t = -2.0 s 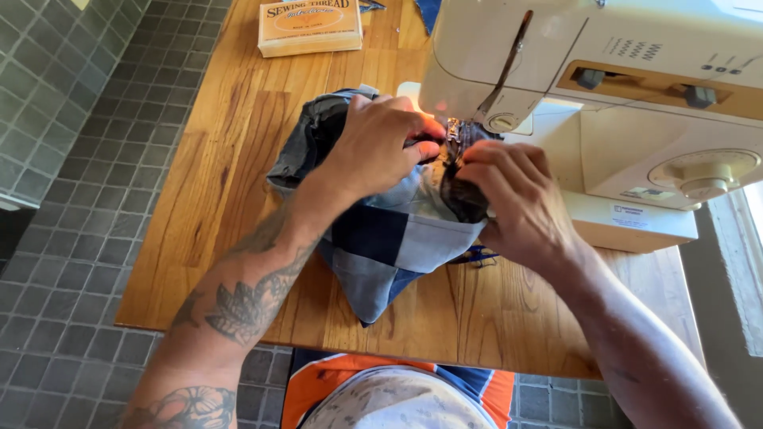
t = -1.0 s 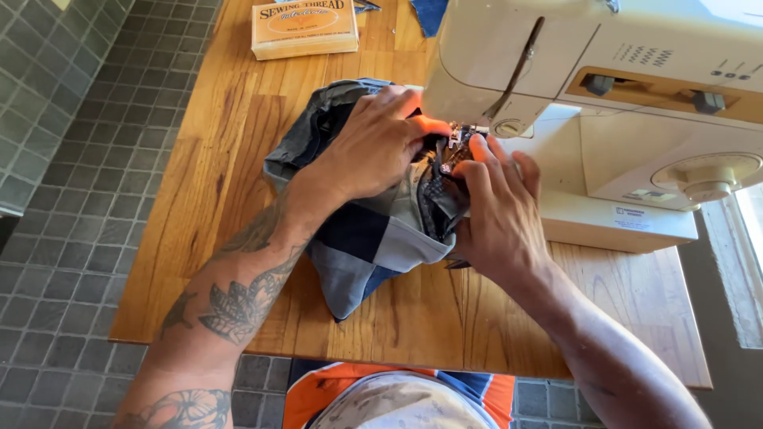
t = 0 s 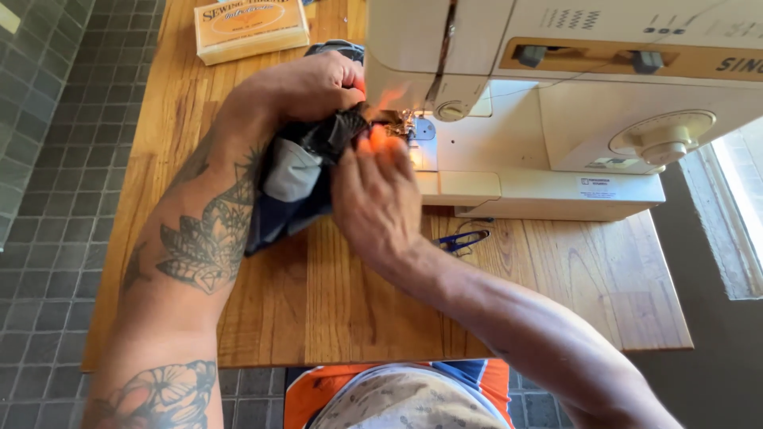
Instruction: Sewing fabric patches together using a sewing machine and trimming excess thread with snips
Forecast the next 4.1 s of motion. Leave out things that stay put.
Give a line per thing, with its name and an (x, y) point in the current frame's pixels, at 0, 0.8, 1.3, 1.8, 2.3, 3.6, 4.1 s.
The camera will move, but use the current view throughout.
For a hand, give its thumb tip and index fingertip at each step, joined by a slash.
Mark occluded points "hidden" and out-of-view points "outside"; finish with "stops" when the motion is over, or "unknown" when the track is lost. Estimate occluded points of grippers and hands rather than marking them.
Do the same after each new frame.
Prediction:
denim patchwork fabric piece: (304, 161) (286, 107) (290, 106) (286, 103) (283, 108) (300, 79) (302, 101)
left hand: (354, 107)/(345, 117) (399, 127)/(390, 108) (375, 101)/(375, 102) (403, 146)/(379, 109) (427, 146)/(408, 98) (384, 127)/(389, 116) (408, 147)/(395, 135)
right hand: (345, 173)/(348, 142) (322, 235)/(333, 234) (363, 266)/(367, 266) (458, 151)/(441, 141) (435, 109)/(431, 87) (419, 162)/(423, 142) (425, 151)/(425, 142)

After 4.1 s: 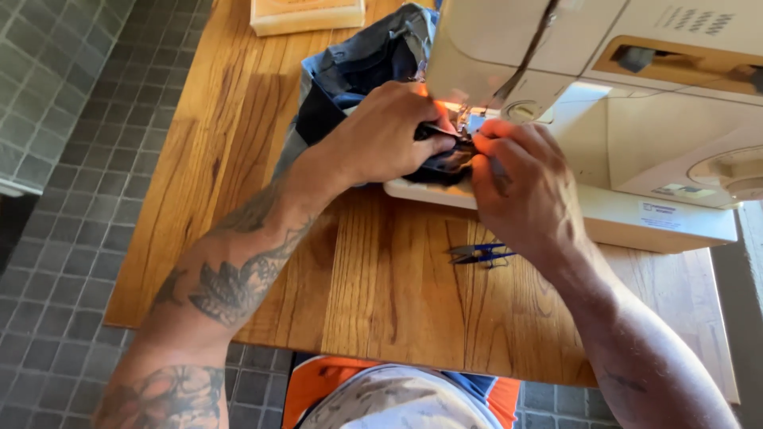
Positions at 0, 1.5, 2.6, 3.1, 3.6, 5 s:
denim patchwork fabric piece: (352, 89) (271, 164) stops
blue thread snips: (482, 253) (477, 243) (449, 253) (445, 276) stops
left hand: (455, 150)/(442, 136) (451, 139)/(439, 129) (457, 149)/(449, 124) (442, 125)/(429, 143) (411, 87)/(416, 103) (430, 107)/(442, 87)
right hand: (474, 158)/(475, 148) (494, 260)/(499, 268) (443, 266)/(463, 238) (449, 221)/(467, 203) (454, 180)/(471, 157) (445, 200)/(460, 159)

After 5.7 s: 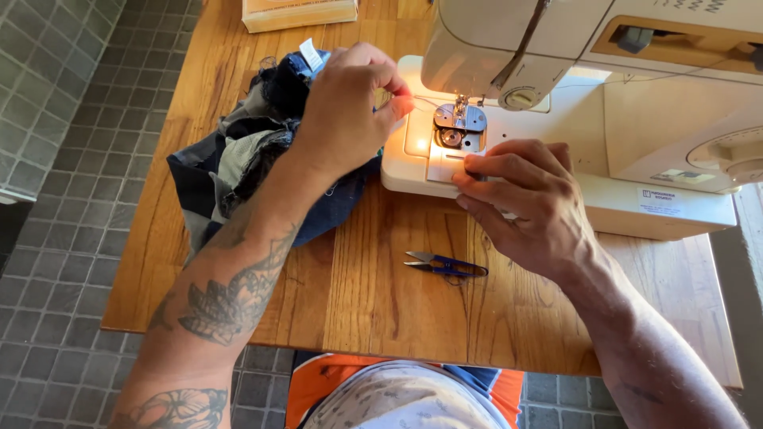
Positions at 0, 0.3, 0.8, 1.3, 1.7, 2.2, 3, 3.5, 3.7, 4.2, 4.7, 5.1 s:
small bobbin with dark thread: (451, 138) (451, 138) (451, 138) (451, 138) (451, 138) (451, 138) (451, 138) (451, 138) (451, 138) (445, 138) (507, 140) (536, 173)
left hand: (406, 102)/(394, 102) (430, 143)/(423, 133) (414, 150)/(402, 97) (412, 150)/(400, 98) (409, 150)/(397, 99) (409, 149)/(398, 98) (431, 148)/(437, 130) (425, 137)/(430, 127) (421, 137)/(424, 128) (421, 138)/(422, 128) (421, 131)/(417, 124) (473, 168)/(480, 129)
right hand: (457, 189)/(459, 185) (455, 196)/(461, 166) (444, 132)/(456, 160) (486, 130)/(468, 128) (478, 125)/(451, 137) (509, 138)/(499, 136) (466, 139)/(458, 148) (467, 144)/(462, 132) (464, 136)/(456, 130) (471, 131)/(446, 135) (515, 137)/(507, 133) (542, 177)/(541, 168)

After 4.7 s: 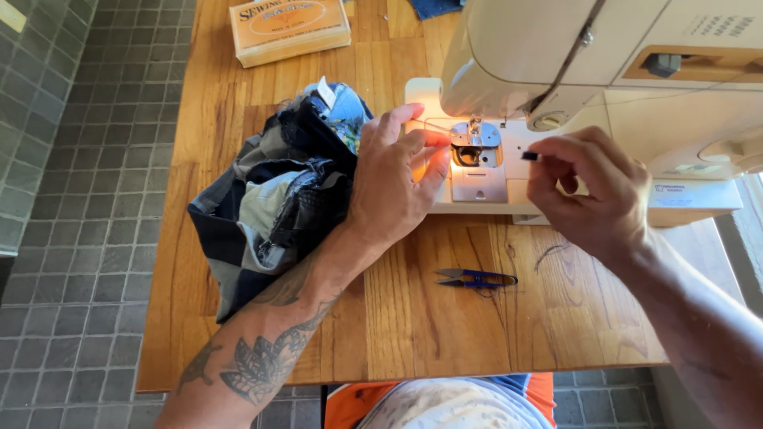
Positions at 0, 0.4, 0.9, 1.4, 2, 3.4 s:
small bobbin with dark thread: (531, 156) (571, 190) (741, 294) (546, 299) (550, 304) (550, 304)
left hand: (445, 156)/(439, 149) (500, 187)/(503, 148) (486, 307)/(492, 293) (503, 169)/(465, 173) (456, 152)/(445, 177) (364, 120)/(358, 132)
right hand: (541, 154)/(535, 152) (585, 196)/(581, 187) (747, 294)/(735, 275) (564, 307)/(559, 291) (576, 316)/(571, 304) (576, 296)/(568, 287)

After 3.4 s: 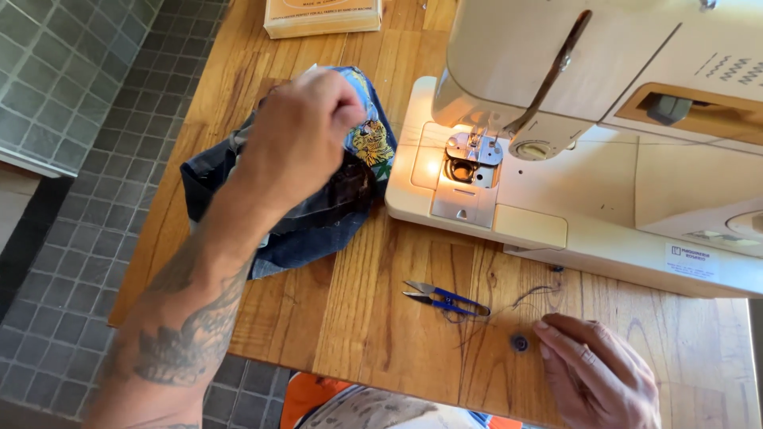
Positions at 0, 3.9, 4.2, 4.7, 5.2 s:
dark thread spool: hidden hidden outside (599, 326) (625, 225)
left hand: (356, 105)/(348, 117) outside outside (421, 371)/(418, 364) outside
right hand: (545, 340)/(538, 328) outside (527, 416)/(498, 378) (629, 312)/(605, 296) (621, 223)/(641, 231)

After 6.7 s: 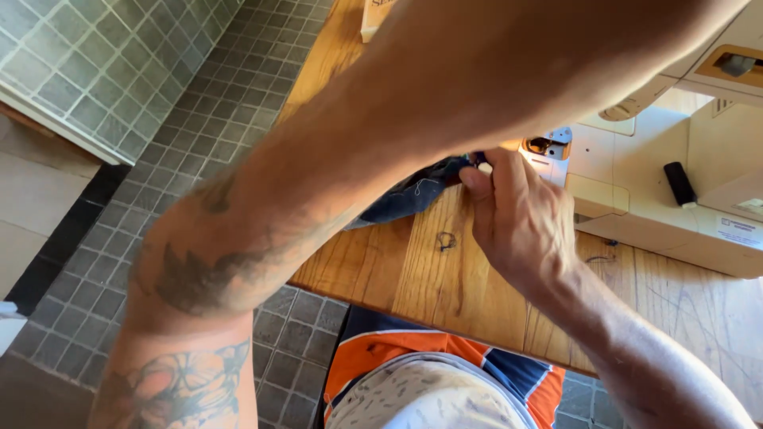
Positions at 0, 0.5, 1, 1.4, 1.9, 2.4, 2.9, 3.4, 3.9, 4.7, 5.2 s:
denim patchwork fabric piece: (411, 193) (411, 193) (411, 193) (411, 193) (408, 143) (394, 153) (392, 144) (361, 152) (354, 152) (377, 158) (385, 156)
blue thread snips: (475, 161) (455, 138) (493, 204) (521, 252) stops
left hand: (582, 219)/(527, 245) (597, 234)/(561, 250) (601, 294)/(586, 311) (428, 197)/(414, 164) (365, 181)/(366, 173) (335, 188)/(337, 184) (392, 221)/(369, 176) (330, 115)/(337, 129) (322, 92)/(334, 100) (378, 145)/(375, 107) (371, 154)/(382, 140)
right hand: (474, 173)/(485, 157) (453, 147)/(462, 150) (498, 214)/(510, 212) (543, 260)/(529, 237) (429, 163)/(419, 156) (439, 171)/(433, 174) (435, 202)/(417, 187) (392, 142)/(391, 112) (403, 126)/(405, 106) (409, 113)/(421, 137) (415, 110)/(416, 104)

